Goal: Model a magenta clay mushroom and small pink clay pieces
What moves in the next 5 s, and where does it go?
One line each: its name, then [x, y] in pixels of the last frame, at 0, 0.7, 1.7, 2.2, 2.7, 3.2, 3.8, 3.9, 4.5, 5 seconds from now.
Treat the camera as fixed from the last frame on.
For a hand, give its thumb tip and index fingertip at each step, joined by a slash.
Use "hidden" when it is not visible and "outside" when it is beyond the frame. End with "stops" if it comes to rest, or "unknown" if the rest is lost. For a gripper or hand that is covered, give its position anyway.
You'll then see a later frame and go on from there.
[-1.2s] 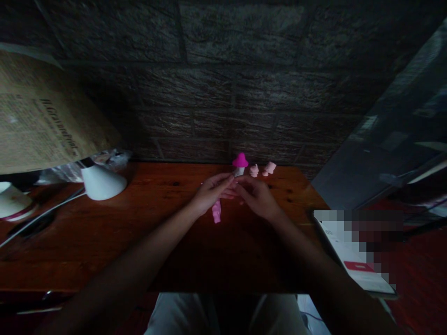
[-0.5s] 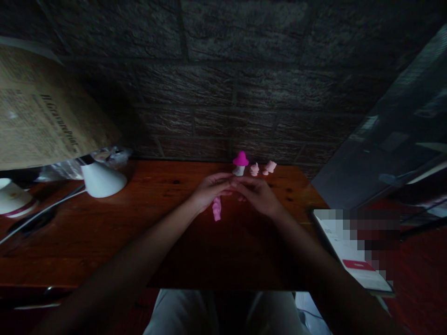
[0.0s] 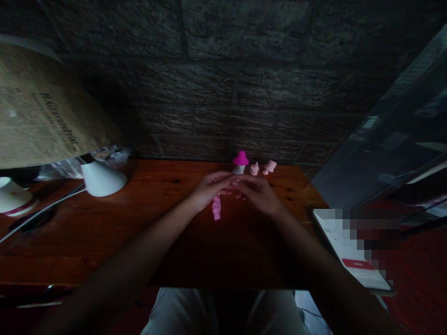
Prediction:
left hand: [234, 180]/[235, 175] [231, 173]/[232, 177] [231, 173]/[233, 178] [229, 174]/[233, 178] [230, 174]/[232, 179] [230, 175]/[232, 179] [237, 183]/[237, 177] [240, 188]/[239, 175] [241, 188]/[242, 182] [238, 186]/[241, 182]
right hand: [233, 184]/[227, 179] [240, 177]/[234, 177] [236, 182]/[233, 181] [232, 187]/[234, 186] [235, 184]/[231, 177] [236, 183]/[237, 180] [239, 176]/[239, 178] stops

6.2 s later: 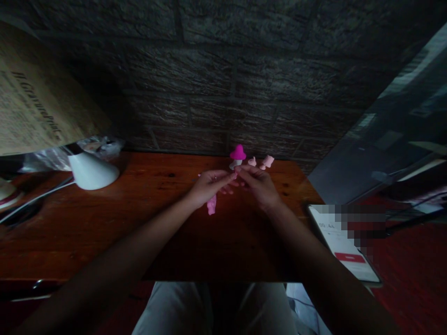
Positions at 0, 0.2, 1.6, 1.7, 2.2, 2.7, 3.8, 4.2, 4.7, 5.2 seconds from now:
right hand: [236, 168]/[234, 173] [236, 168]/[234, 173] [234, 173]/[234, 176] [234, 173]/[234, 175] [231, 175]/[229, 174] [235, 172]/[233, 167] [235, 174]/[234, 164] [235, 173]/[235, 167] stops

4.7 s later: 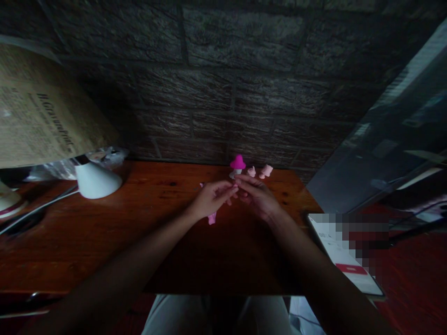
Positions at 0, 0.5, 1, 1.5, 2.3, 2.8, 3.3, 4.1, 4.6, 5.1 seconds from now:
left hand: [236, 190]/[237, 193] [235, 187]/[238, 191] [236, 188]/[236, 195] [237, 189]/[236, 195] [237, 191]/[234, 194] [238, 191]/[238, 187] [237, 190]/[237, 185] [230, 178]/[231, 175] [237, 187]/[238, 185] [235, 184]/[238, 189]

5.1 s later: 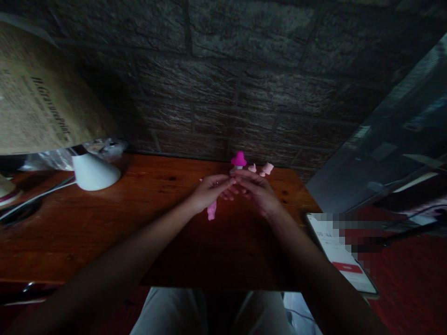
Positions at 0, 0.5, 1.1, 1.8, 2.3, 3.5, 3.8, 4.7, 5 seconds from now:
left hand: [236, 180]/[238, 185] [238, 182]/[239, 184] [237, 180]/[239, 181] [237, 181]/[239, 183] [236, 182]/[238, 179] [234, 189]/[236, 187] stops

